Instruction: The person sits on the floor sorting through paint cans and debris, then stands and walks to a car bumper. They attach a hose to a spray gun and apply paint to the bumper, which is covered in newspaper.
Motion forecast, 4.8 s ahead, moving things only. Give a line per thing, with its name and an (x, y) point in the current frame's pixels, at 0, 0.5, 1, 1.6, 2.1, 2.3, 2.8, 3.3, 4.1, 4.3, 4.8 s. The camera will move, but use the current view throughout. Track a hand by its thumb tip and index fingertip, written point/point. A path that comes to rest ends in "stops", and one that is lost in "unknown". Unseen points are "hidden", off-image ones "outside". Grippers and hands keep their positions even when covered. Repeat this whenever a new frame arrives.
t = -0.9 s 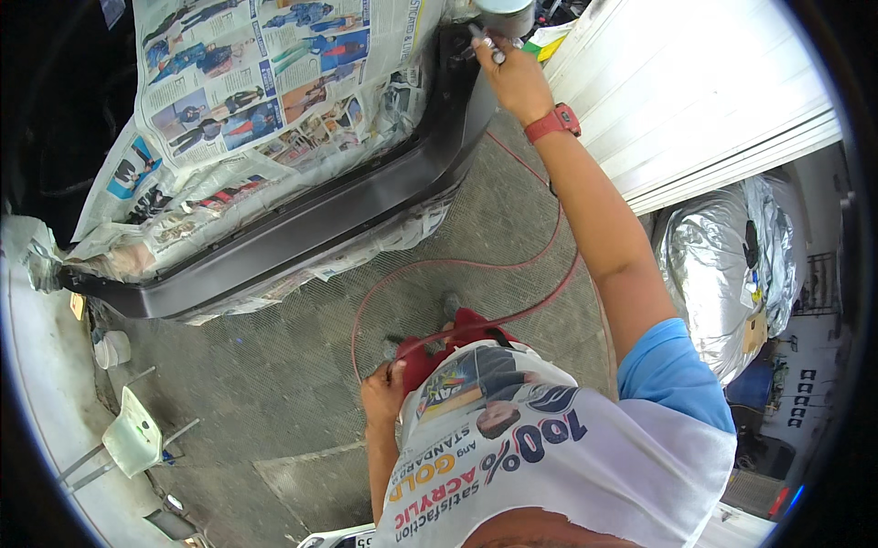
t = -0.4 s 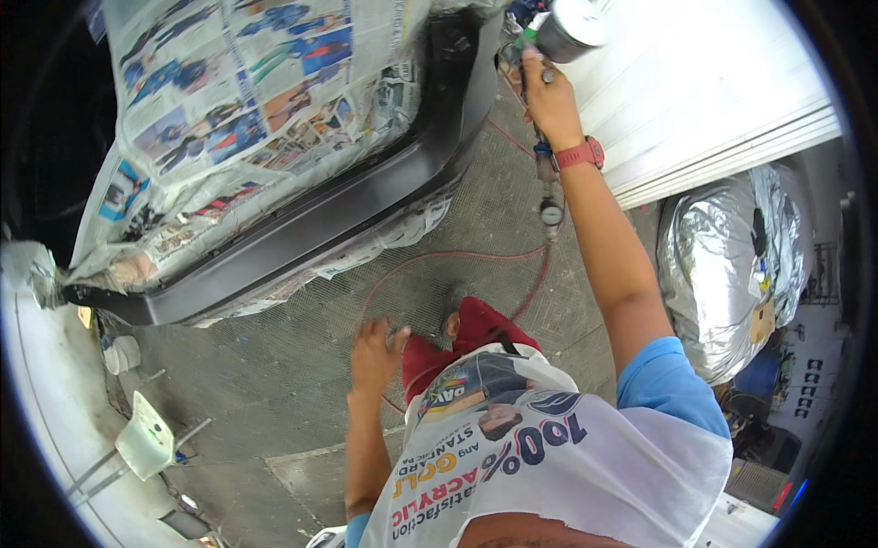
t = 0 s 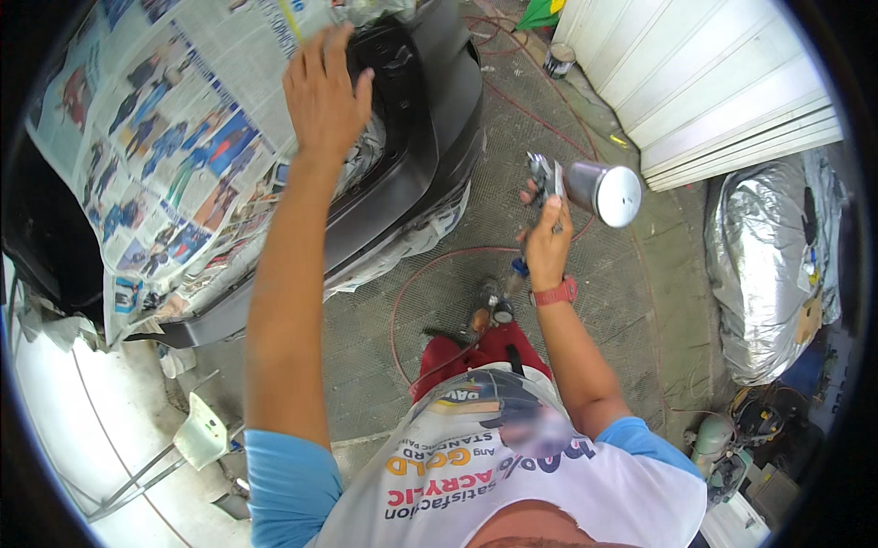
metal spray gun with paint cup: (569, 185) (635, 227) (625, 217) (568, 169) (465, 39) (420, 49) (463, 24) (484, 47) (616, 214) (625, 215) (629, 220)
red air hose: (436, 367) (479, 337) (477, 334) (470, 340) (410, 354) (406, 356) (391, 358) (400, 346) (461, 349) (462, 345) (468, 340)
left hand: (373, 73)/(354, 29) (390, 29)/outside (383, 35)/outside (445, 221)/(424, 194) (410, 417)/(414, 420) (403, 419)/(404, 421) (385, 410)/(385, 412) (379, 387)/(377, 384) (366, 36)/outside (360, 42)/outside (381, 35)/outside
right hand: (556, 195)/(560, 170) (629, 225)/(611, 219) (622, 218)/(602, 211) (571, 179)/(543, 169) (457, 32)/(429, 54) (415, 33)/(392, 67) (443, 15)/(432, 42) (470, 40)/(454, 53) (616, 216)/(591, 201) (628, 216)/(615, 201) (635, 219)/(618, 206)

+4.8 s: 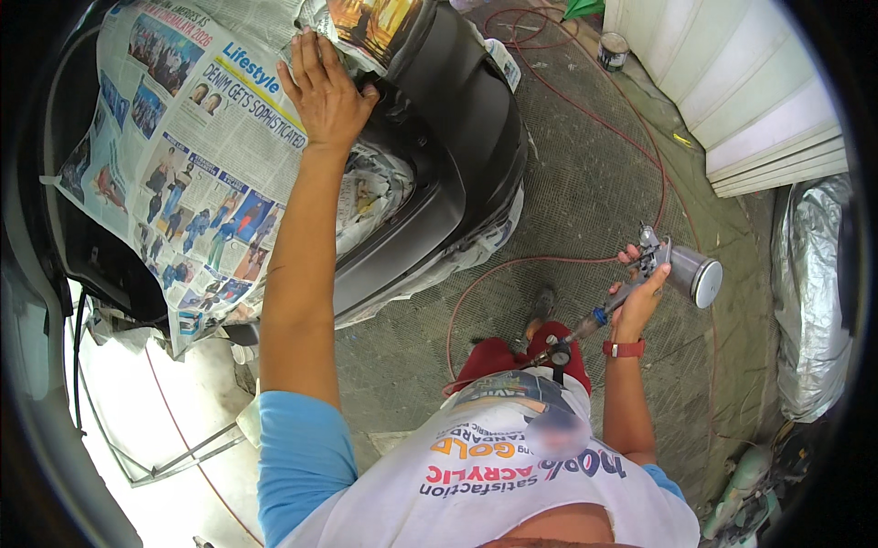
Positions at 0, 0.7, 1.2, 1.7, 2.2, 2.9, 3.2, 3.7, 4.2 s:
metal spray gun with paint cup: (665, 263) (606, 219) (415, 89) (365, 108) (369, 96) (339, 118) (355, 108) (337, 96) (414, 193)
red air hose: (480, 378) (449, 391) (403, 371) (393, 371) (393, 374) (401, 387) (398, 385) (398, 398) (403, 418)
left hand: (372, 83)/(325, 36) (448, 251)/(433, 232) (414, 402)/(427, 408) (395, 400)/(407, 403) (397, 394)/(405, 400) (396, 392)/(404, 398) (394, 389)/(396, 395) (395, 401)/(397, 401) (378, 401)/(380, 399)
right hand: (669, 265)/(656, 243) (604, 229)/(582, 201) (395, 87)/(397, 101) (344, 97)/(357, 117) (342, 85)/(362, 106) (314, 111)/(347, 128) (324, 134)/(374, 119) (313, 135)/(372, 95) (400, 208)/(431, 214)

